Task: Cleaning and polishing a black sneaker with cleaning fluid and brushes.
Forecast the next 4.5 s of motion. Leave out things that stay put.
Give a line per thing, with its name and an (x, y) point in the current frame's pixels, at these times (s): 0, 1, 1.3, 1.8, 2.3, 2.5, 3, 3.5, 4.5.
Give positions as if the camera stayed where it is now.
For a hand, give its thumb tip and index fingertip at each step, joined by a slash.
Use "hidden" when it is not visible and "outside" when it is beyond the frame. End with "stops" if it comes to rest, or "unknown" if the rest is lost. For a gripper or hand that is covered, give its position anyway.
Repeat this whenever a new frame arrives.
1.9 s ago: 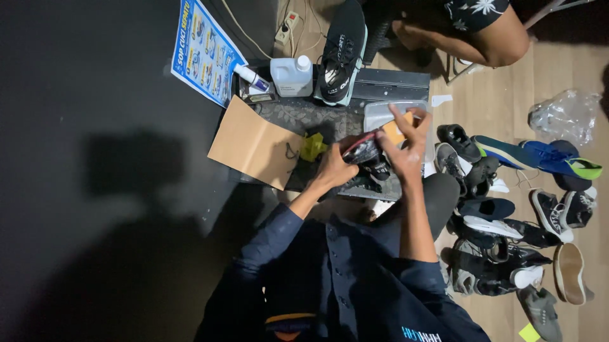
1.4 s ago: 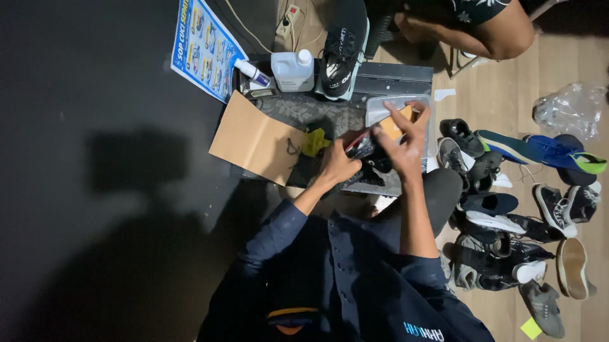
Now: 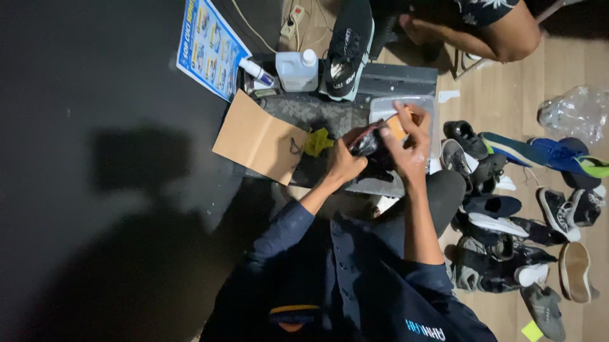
black sneaker with red sole: (370, 145) (369, 153) (361, 161) (368, 149) (372, 158) (362, 155) (347, 155) (335, 157) (346, 179)
wooden shoe brush: (399, 125) (397, 117) (369, 129) (392, 127) (396, 126) (400, 124) (401, 126) (375, 146) (392, 119)
left hand: (364, 155)/(362, 131) (363, 153)/(366, 132) (366, 145)/(365, 134) (360, 152)/(365, 130) (359, 160)/(367, 138) (350, 160)/(353, 136) (326, 129)/(339, 129) (327, 138)/(342, 139) (311, 159)/(326, 160)
right hand: (383, 134)/(395, 105) (374, 133)/(384, 105) (345, 150)/(351, 122) (382, 133)/(388, 101) (381, 136)/(390, 107) (397, 129)/(410, 98) (392, 133)/(404, 105) (364, 179)/(379, 105) (374, 152)/(389, 84)

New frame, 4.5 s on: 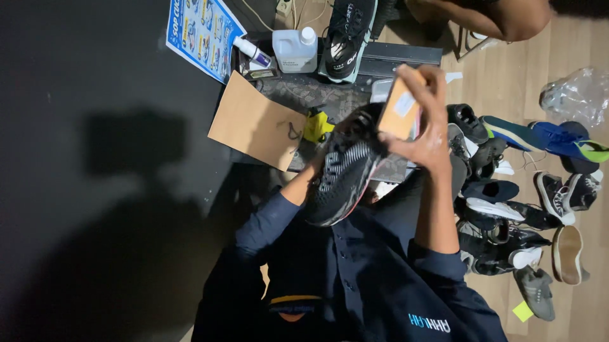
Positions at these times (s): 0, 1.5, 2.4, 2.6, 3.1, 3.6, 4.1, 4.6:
black sneaker with red sole: (346, 167) (344, 140) (324, 132) (321, 134) (320, 138) (330, 132) (325, 130) (317, 135)
wooden shoe brush: (401, 107) (367, 131) (395, 124) (398, 118) (398, 109) (350, 121) (348, 120) (336, 123)
left hand: (311, 145)/(327, 147) (337, 130)/(348, 132) (318, 147)/(308, 130) (316, 148)/(305, 134) (316, 152)/(301, 139) (329, 144)/(317, 131) (329, 141)/(319, 132) (319, 147)/(308, 141)
right hand: (381, 142)/(399, 69) (360, 135)/(369, 113) (388, 133)/(398, 111) (386, 130)/(396, 111) (399, 117)/(400, 104) (355, 127)/(343, 113) (350, 127)/(343, 112) (328, 131)/(325, 116)

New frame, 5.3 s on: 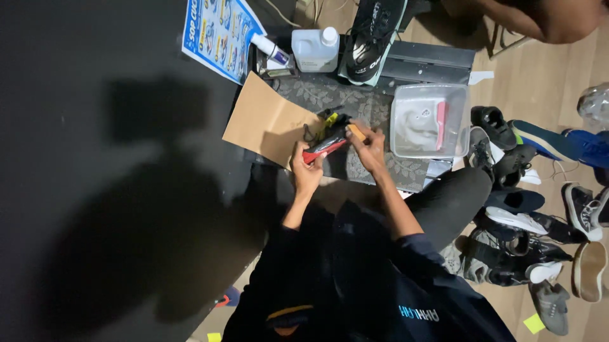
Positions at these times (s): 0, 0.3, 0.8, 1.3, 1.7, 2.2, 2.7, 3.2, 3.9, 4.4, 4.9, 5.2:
black sneaker with red sole: (328, 140) (345, 129) (328, 139) (333, 137) (331, 134) (329, 140) (336, 143) (353, 139) (378, 137) (380, 139) (379, 141) (380, 144)
wooden shoe brush: (356, 132) (321, 144) (363, 123) (361, 129) (344, 127) (358, 126) (364, 115) (364, 103) (361, 98) (350, 104) (344, 119) (355, 117)
left hand: (325, 154)/(311, 152) (319, 154)/(312, 142) (317, 154)/(302, 148) (329, 149)/(317, 143) (330, 143)/(321, 135) (326, 153)/(314, 148) (328, 164)/(318, 162) (372, 157)/(360, 150) (359, 100)/(364, 91) (342, 115)/(341, 91) (342, 125)/(350, 106) (368, 124)/(360, 104)
right hand: (349, 135)/(354, 122) (311, 160)/(311, 131) (356, 133)/(368, 121) (354, 129)/(357, 115) (329, 141)/(333, 116) (350, 127)/(350, 114) (356, 112)/(370, 99) (362, 135)/(369, 114) (394, 161)/(394, 134) (403, 164)/(395, 137) stops

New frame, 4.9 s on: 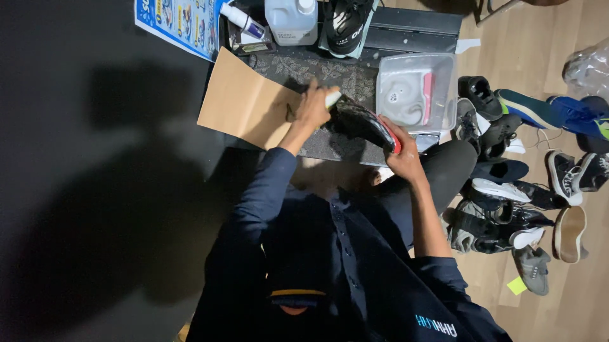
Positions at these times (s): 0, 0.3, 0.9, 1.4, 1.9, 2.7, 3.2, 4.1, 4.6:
black sneaker with red sole: (364, 122) (366, 125) (365, 128) (365, 127) (362, 127) (371, 131) (367, 129) (375, 135) (368, 134)
wooden shoe brush: (328, 99) (340, 96) (347, 105) (338, 108) (337, 101) (351, 109) (341, 97) (355, 111) (351, 107)
left hand: (326, 104)/(334, 83) (354, 103)/(344, 82) (357, 104)/(354, 87) (351, 107)/(347, 85) (349, 104)/(346, 82) (363, 111)/(363, 86) (351, 98)/(353, 80) (363, 119)/(371, 98) (361, 107)/(366, 90)
right hand: (389, 145)/(381, 117) (388, 146)/(381, 119) (373, 143)/(373, 117) (383, 147)/(376, 123) (382, 146)/(375, 121) (387, 151)/(384, 126) (384, 150)/(381, 127) (392, 154)/(389, 131) (385, 151)/(383, 129)

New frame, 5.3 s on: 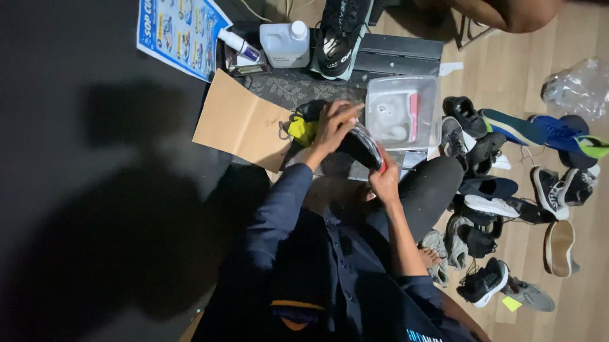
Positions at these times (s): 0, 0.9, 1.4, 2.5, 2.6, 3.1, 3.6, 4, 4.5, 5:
black sneaker with red sole: (362, 145) (357, 145) (354, 143) (359, 127) (355, 126) (345, 137) (343, 144) (345, 137) (346, 131) (348, 132)
wooden shoe brush: (346, 118) (333, 116) (380, 147) (335, 109) (328, 109) (360, 125) (335, 109) (332, 113) (328, 104) (330, 103)
left hand: (354, 121)/(362, 106) (340, 115)/(340, 98) (389, 158)/(397, 135) (339, 105)/(343, 90) (332, 105)/(333, 91) (378, 134)/(376, 115) (355, 119)/(352, 94) (350, 119)/(348, 97) (347, 115)/(344, 90) (351, 117)/(349, 91)
right hand: (379, 164)/(377, 141) (374, 164)/(374, 142) (370, 156)/(369, 147) (377, 133)/(376, 120) (376, 128)/(374, 115) (359, 123)/(367, 108) (352, 129)/(358, 113) (353, 133)/(357, 117) (355, 130)/(358, 113) (356, 131)/(367, 109)

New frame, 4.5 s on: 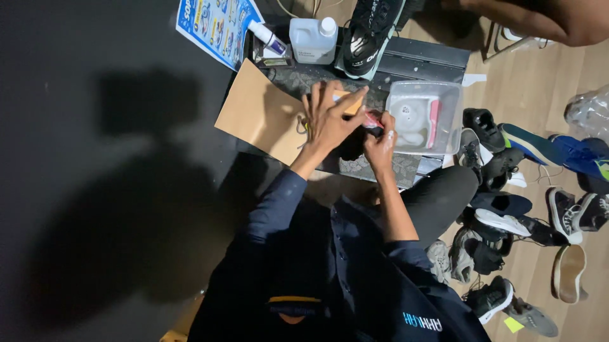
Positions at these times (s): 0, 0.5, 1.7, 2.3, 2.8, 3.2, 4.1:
black sneaker with red sole: (362, 131) (362, 133) (356, 124) (352, 117) (348, 111) (344, 107) hidden
wooden shoe brush: (348, 102) (351, 100) (331, 95) (349, 120) (340, 113) (332, 95) (367, 123)
left hand: (366, 114)/(366, 89) (370, 116)/(370, 90) (340, 99)/(330, 69) (357, 142)/(356, 92) (356, 133)/(358, 102) (338, 107)/(327, 70) (375, 141)/(383, 123)
right hand: (371, 130)/(375, 114) (370, 133)/(384, 112) (360, 119)/(368, 103) (335, 119)/(342, 96) (334, 117)/(335, 98) (337, 115)/(347, 85) (353, 110)/(358, 94)

